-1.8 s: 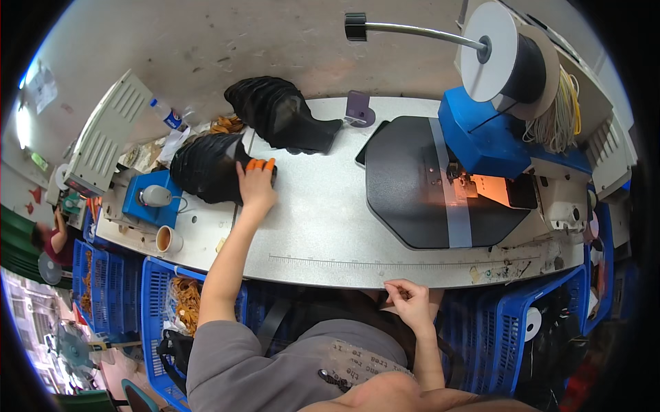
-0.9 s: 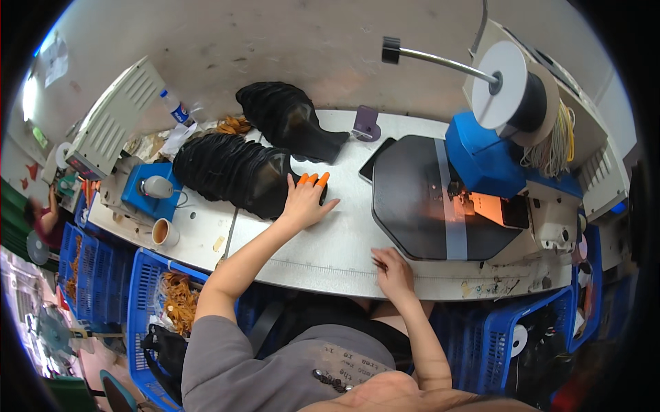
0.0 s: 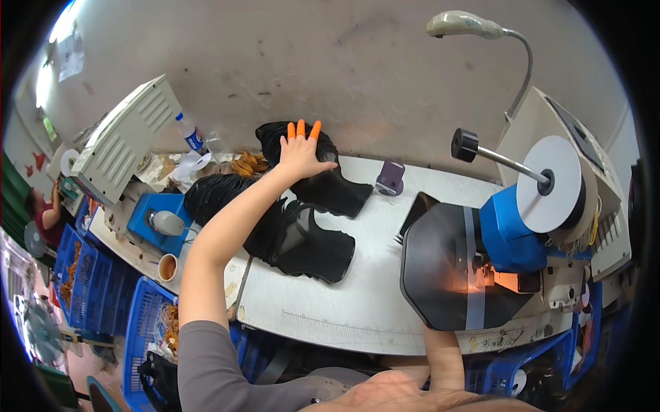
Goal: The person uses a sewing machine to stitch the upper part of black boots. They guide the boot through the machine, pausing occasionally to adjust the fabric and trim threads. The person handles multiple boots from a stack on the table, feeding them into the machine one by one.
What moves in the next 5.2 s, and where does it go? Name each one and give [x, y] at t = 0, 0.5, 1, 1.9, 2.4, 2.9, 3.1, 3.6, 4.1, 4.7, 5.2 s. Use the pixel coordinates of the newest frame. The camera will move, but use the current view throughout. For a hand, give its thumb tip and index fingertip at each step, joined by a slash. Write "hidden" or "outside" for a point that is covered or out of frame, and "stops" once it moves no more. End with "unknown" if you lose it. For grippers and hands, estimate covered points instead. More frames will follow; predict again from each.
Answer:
short stack of black boot uppers: [315, 177] [312, 165] [312, 166] [343, 193] [375, 206] [364, 196] [357, 197] [372, 184] stops
black boot upper: hidden hidden hidden hidden hidden hidden hidden [368, 197] [385, 190] [419, 248] [419, 244]
red-handled thread snips: hidden hidden hidden hidden hidden hidden hidden hidden hidden [474, 308] [474, 289]
left hand: [331, 168]/[316, 124] [294, 154]/[272, 117] [296, 154]/[287, 126] [354, 179]/[356, 147] [373, 195]/[382, 164] [357, 175]/[366, 148] [351, 170]/[366, 147] [389, 237]/[388, 225] [369, 195]/[375, 196] [446, 310]/[457, 287] [450, 294]/[456, 273]
right hand: [421, 258]/[420, 245] [349, 217]/[354, 198] [335, 205]/[339, 188] [375, 223]/[382, 209] [384, 252]/[395, 237] [381, 243]/[393, 228] [377, 277]/[381, 266] [387, 322]/[383, 317] [407, 351]/[401, 344] [471, 301]/[477, 292] [471, 289]/[476, 276]

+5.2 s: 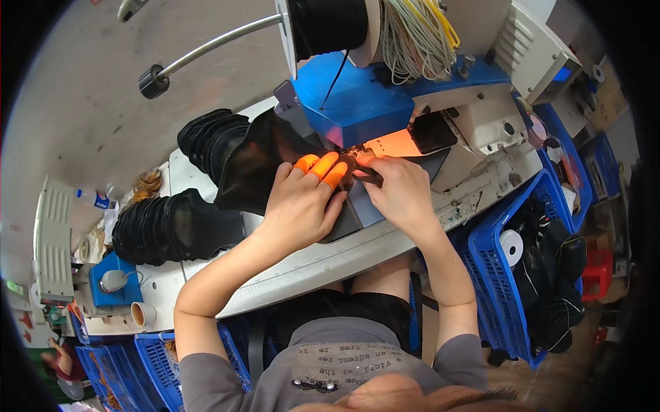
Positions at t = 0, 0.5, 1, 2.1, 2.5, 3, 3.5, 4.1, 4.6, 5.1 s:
black boot upper: [273, 168] [280, 137] [285, 133] [288, 152] [304, 165] [305, 161] [306, 161] [317, 145] [295, 147] [303, 148]
red-handled thread snips: [369, 178] [367, 179] [368, 181] [396, 190] [395, 190] [383, 193] [365, 178] [364, 181] [393, 193] [396, 192]
left hand: [339, 198]/[334, 173] [338, 188]/[337, 161] [327, 185]/[337, 163] [315, 184]/[322, 161] [329, 186]/[327, 163] [332, 169]/[326, 157] [326, 181]/[331, 160] [317, 197]/[329, 172] [308, 184]/[314, 169] [315, 173]/[320, 151]
right hand: [366, 179]/[364, 164] [364, 177]/[359, 158] [369, 179]/[360, 157] [387, 175]/[384, 165] [385, 178]/[383, 166] [379, 190]/[376, 176] [362, 180]/[373, 170] [356, 182]/[372, 171] [383, 184]/[386, 176] [381, 180]/[386, 176]

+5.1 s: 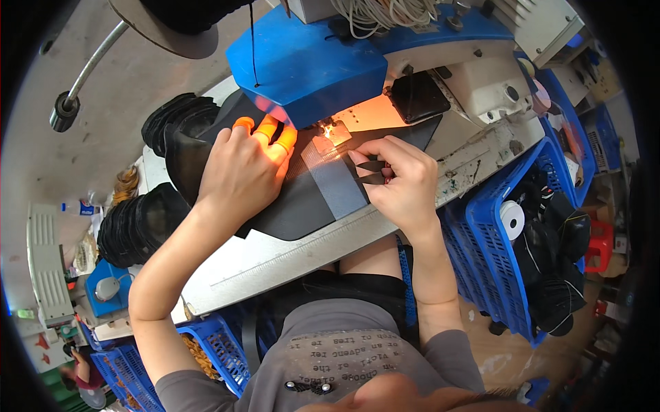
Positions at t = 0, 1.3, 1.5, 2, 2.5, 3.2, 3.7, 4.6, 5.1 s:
black boot upper: [217, 154] [228, 196] [221, 204] [219, 230] [172, 225] stops
black boot upper: hidden hidden hidden hidden hidden [209, 149] [198, 133] [232, 165] [231, 152]
red-handled thread snips: [375, 172] [327, 145] [327, 148] [354, 150] [352, 149] [346, 145] [354, 149] [343, 155] [337, 154]
left hand: [280, 156]/[284, 130] [310, 179]/[284, 189] [311, 193]/[283, 163] [304, 234]/[282, 200] [214, 226]/[201, 205] [261, 156]/[262, 145] [175, 148]/[189, 134] [308, 183]/[307, 150] [309, 167]/[308, 140]
right hand: [356, 159]/[362, 154] [337, 155]/[338, 137] [333, 149]/[339, 133] [340, 159]/[352, 140] [339, 161]/[348, 141] [335, 156]/[343, 139] [340, 160]/[350, 142] [343, 162]/[342, 146] [335, 151]/[335, 131]

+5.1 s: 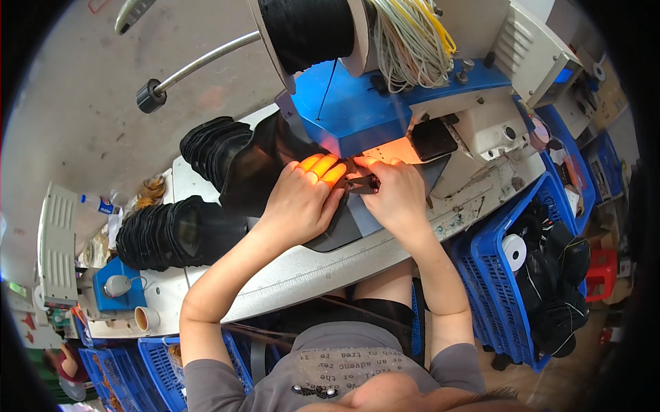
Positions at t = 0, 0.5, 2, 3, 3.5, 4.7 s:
black boot upper: [273, 173] [269, 162] [279, 182] [262, 174] [261, 173] [276, 197]
red-handled thread snips: [363, 184] [386, 190] [381, 204] [380, 206] [385, 212] [374, 182]
left hand: [340, 193]/[341, 170] [319, 188]/[330, 170] [325, 196]/[322, 179] [316, 194]/[326, 170] [320, 182]/[328, 159] [336, 186]/[315, 188]
right hand: [362, 182]/[363, 165] [381, 182]/[380, 169] [378, 204]/[360, 189] [380, 206]/[363, 190] [391, 205]/[375, 188] [377, 194]/[379, 171]

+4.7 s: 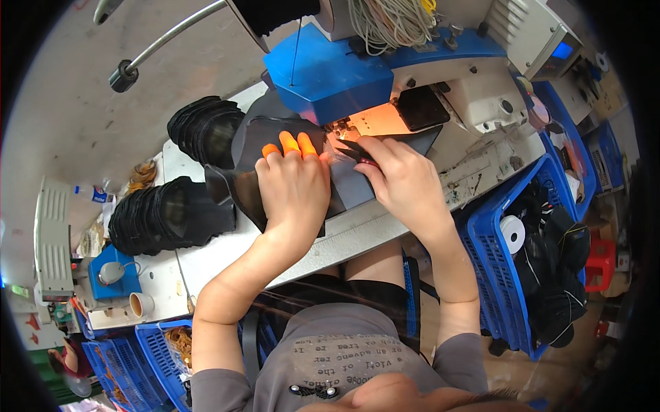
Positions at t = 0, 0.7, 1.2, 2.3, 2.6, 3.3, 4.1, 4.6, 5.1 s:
black boot upper: [260, 173] [252, 186] [196, 212] stops
black boot upper: hidden hidden hidden [247, 158] [257, 158] [257, 156] [256, 162] [262, 159] [255, 148]
red-handled thread snips: [359, 154] [362, 150] [363, 154] [385, 151] [365, 162] [358, 194] [390, 203] [408, 209] [354, 151]
left hand: [320, 160]/[299, 163] [322, 211]/[303, 169] [253, 214]/[241, 187] [311, 198]/[312, 167] [323, 188]/[327, 165] [314, 179]/[322, 155] [311, 180]/[321, 157] [321, 178]/[323, 152] [318, 167]/[326, 145]
right hand: [362, 167]/[364, 142] [350, 151]/[357, 145] [349, 153]/[354, 138] [379, 156]/[377, 143] [364, 162]/[357, 148] [362, 185]/[354, 179] [464, 309]/[467, 313] [403, 201]/[395, 184] [347, 152]/[352, 139]

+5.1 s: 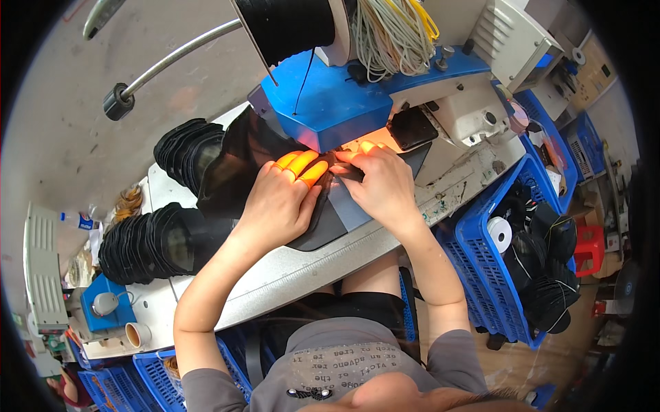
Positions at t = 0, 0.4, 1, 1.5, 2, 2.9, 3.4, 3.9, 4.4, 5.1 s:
black boot upper: [251, 173] [246, 162] [246, 162] [266, 181] [265, 176] [248, 176] [237, 170] [249, 192] [266, 196] [259, 211]
red-handled thread snips: [349, 171] [356, 176] [376, 180] [375, 190] [357, 197] [355, 203] [371, 202] [371, 201] [370, 194] [338, 168]
left hand: [315, 190]/[322, 167] [308, 184]/[315, 162] [302, 185]/[303, 165] [325, 176]/[313, 167] [294, 197]/[309, 168] [304, 194]/[311, 173] [296, 177]/[302, 159] [308, 178]/[299, 162] [323, 169]/[309, 177] [321, 189]/[298, 179]
right hand: [341, 173]/[345, 159] [351, 177]/[349, 161] [370, 178]/[363, 162] [367, 190]/[355, 172] [361, 197]/[343, 183] [363, 201]/[347, 183] [374, 197]/[358, 182] [372, 200]/[356, 181] [372, 200]/[359, 181] [346, 179]/[351, 166]

